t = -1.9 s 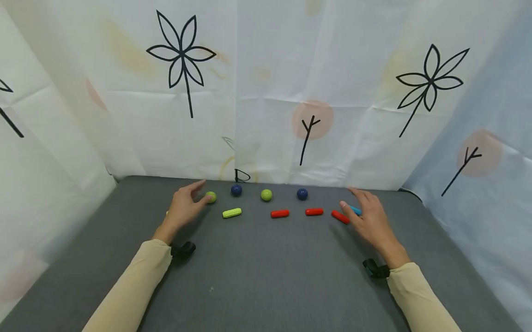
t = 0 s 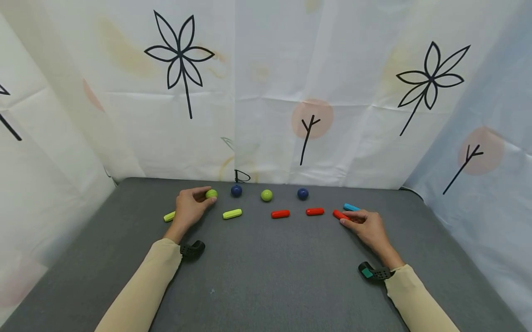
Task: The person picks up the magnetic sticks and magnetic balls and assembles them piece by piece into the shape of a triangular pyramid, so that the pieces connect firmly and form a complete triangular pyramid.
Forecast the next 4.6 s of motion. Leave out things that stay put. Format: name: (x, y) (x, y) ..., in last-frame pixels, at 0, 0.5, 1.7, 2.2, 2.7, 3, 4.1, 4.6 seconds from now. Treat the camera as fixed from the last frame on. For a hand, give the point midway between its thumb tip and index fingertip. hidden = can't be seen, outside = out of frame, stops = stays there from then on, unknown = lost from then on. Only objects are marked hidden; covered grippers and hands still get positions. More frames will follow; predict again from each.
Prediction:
green magnetic ball: (211, 195) (257, 220) (265, 241) stops
red magnetic stick: (341, 216) (341, 216) (341, 216) (342, 215) (315, 224) (296, 236) (283, 242) (282, 242)
left hand: (211, 193) (257, 220) (267, 242) unknown
right hand: (342, 218) (342, 217) (343, 217) (342, 215) (316, 226) (296, 238) (283, 244) (282, 244)

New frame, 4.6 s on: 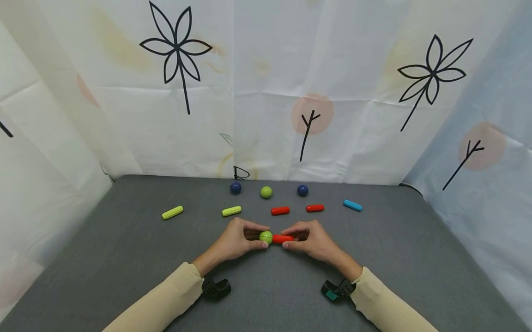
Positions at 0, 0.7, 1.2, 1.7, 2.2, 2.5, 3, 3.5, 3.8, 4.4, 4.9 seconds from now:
dark blue magnetic ball: (303, 190) (303, 190) (303, 190) (303, 190) (303, 190) (303, 190) (302, 190) (302, 190) (303, 191) (301, 216) (304, 238)
right hand: (282, 240) (281, 241) (281, 241) (281, 241) (293, 217) (301, 192) (301, 188) (301, 190) (302, 190) (302, 217) (304, 240)

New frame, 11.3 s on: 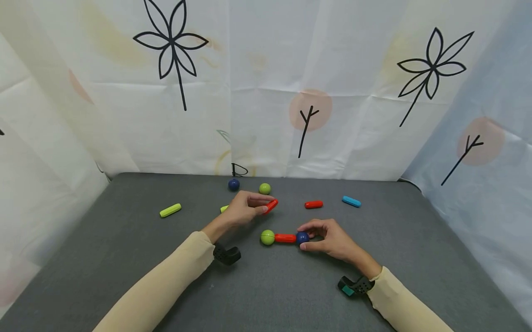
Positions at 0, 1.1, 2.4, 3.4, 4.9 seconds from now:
red magnetic stick: (270, 207) (272, 223) stops
left hand: (270, 206) (272, 222) (272, 232) stops
right hand: (299, 240) (299, 241) (298, 243) (298, 204) (264, 190)

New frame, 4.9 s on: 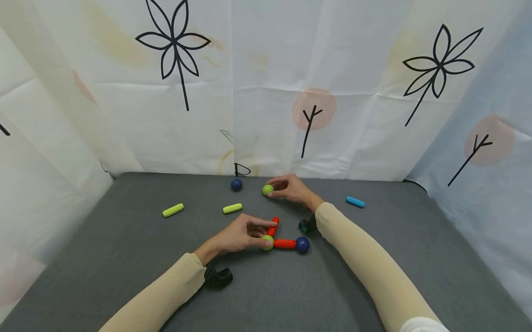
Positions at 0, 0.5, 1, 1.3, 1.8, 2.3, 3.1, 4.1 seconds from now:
green magnetic ball: (268, 190) (276, 194) (285, 214) (282, 214) stops
right hand: (266, 190) (276, 195) (284, 215) (280, 215) (279, 216) (280, 217) (296, 205) (317, 201)

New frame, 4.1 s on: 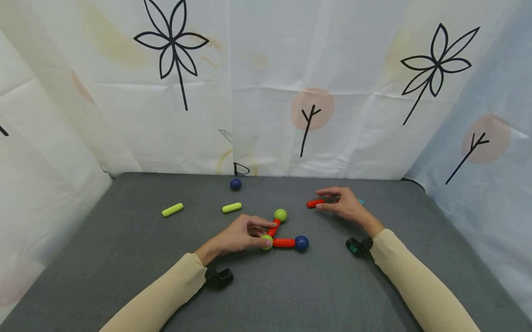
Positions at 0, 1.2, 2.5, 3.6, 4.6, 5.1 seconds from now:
red magnetic stick: (316, 203) (307, 209) (292, 227) stops
right hand: (317, 200) (307, 210) (290, 223) (293, 230) (299, 242) (299, 242)

